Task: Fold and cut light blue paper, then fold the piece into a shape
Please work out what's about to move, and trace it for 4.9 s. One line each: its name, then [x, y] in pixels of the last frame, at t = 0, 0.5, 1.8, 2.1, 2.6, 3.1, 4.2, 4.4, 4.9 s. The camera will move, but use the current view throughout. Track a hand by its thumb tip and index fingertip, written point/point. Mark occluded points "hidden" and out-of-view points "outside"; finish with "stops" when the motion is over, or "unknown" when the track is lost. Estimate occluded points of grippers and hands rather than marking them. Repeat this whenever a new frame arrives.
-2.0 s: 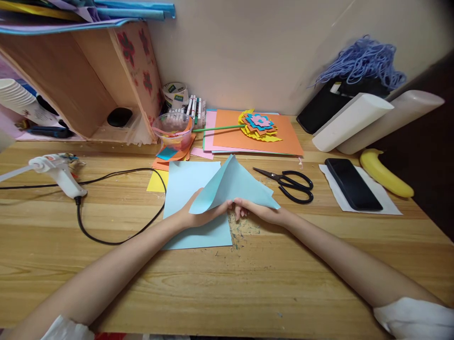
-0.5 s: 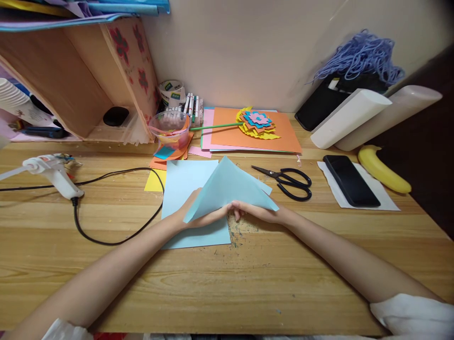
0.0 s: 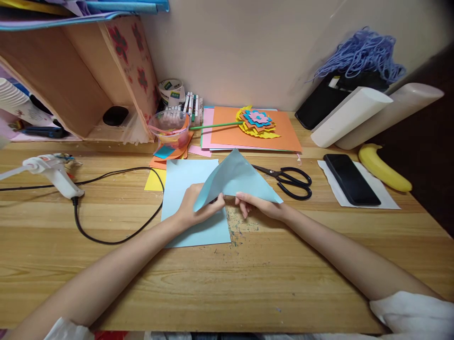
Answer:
creased light blue paper square: [234, 178] [238, 168] [224, 170] [218, 171] [216, 172] [214, 172] [217, 185] [223, 180] [219, 178]
left hand: [220, 196]/[214, 205] [213, 183]/[213, 189] [218, 183]/[212, 202] [212, 177]/[211, 199] [215, 179]/[213, 202] [210, 173]/[218, 198] [209, 178]/[217, 177] [209, 185]/[209, 180] [211, 179]/[214, 172]
right hand: [236, 192]/[236, 209] [245, 184]/[245, 200] [245, 180]/[239, 195] [237, 190]/[239, 200] [236, 189]/[235, 203] [241, 183]/[240, 202] [242, 195]/[243, 192] [249, 185]/[252, 169] [243, 184]/[234, 179]

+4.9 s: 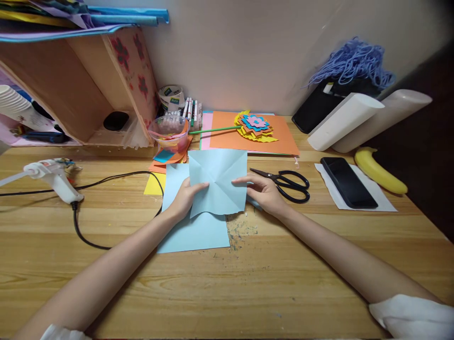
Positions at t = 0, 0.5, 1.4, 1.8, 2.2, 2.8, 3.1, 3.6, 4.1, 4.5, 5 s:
creased light blue paper square: [218, 182] [224, 186] [224, 189] [227, 177] [227, 180] [226, 181] [227, 184] [227, 184] [228, 184] [229, 185] [231, 187]
left hand: [210, 183]/[213, 176] [214, 186]/[217, 182] [218, 192]/[217, 181] [218, 190]/[222, 188] [198, 170]/[219, 181] [220, 189]/[217, 176] [220, 187]/[217, 176] [218, 183]/[212, 178] [214, 180]/[208, 184] [216, 181]/[207, 189] [212, 177]/[203, 192]
right hand: [241, 188]/[233, 183] [240, 194]/[234, 192] [236, 199]/[235, 197] [240, 187]/[242, 192] [241, 182]/[254, 196] [245, 178]/[246, 181] [246, 177]/[251, 183] [247, 176]/[255, 182] [248, 175]/[254, 180] [249, 173]/[258, 177] [253, 170]/[259, 176]

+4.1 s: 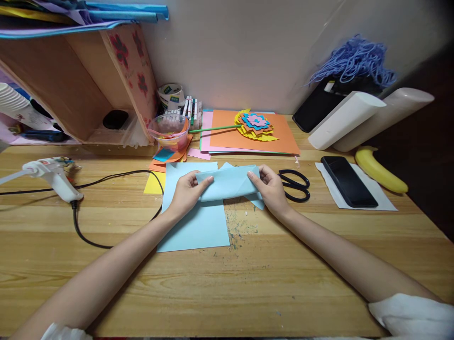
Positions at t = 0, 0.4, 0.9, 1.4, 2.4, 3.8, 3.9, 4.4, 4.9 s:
creased light blue paper square: [228, 183] [230, 184] [231, 186] [225, 207] [233, 212] [227, 194] [227, 194] [232, 198] [232, 197]
left hand: [214, 179]/[209, 183] [216, 180]/[207, 188] [212, 176]/[203, 191] [223, 195]/[224, 201] [235, 209]/[229, 216] [219, 189]/[223, 190] [219, 188]/[223, 190] [224, 193]/[227, 196] [225, 193]/[226, 197]
right hand: [249, 174]/[254, 179] [249, 172]/[258, 176] [253, 169]/[259, 175] [241, 181]/[250, 185] [241, 181]/[251, 186] [240, 184]/[241, 173] [236, 191]/[236, 182] [235, 194]/[240, 200] [235, 200]/[247, 214]

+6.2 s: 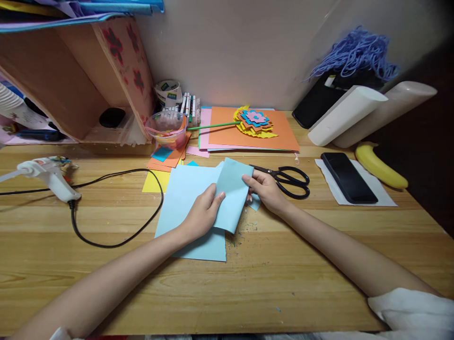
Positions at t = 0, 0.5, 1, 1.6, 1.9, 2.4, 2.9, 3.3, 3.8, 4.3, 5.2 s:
right hand: [242, 177]/[244, 185] [232, 200]/[234, 200] [234, 191]/[239, 195] [235, 190]/[238, 195] [239, 182]/[245, 202] [245, 177]/[247, 202] [244, 177]/[246, 202] [245, 177]/[247, 202] [243, 177]/[247, 202] [240, 181]/[248, 201] [241, 182]/[247, 200]

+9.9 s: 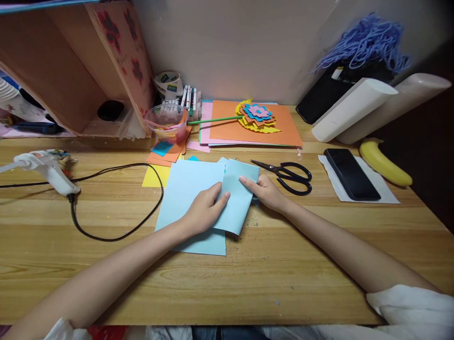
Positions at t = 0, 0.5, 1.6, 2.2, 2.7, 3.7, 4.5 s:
right hand: [240, 179]/[243, 193] [240, 179]/[244, 192] [240, 180]/[244, 193] [234, 187]/[243, 198] [236, 184]/[243, 199] [244, 175]/[255, 192] [244, 174]/[255, 192]

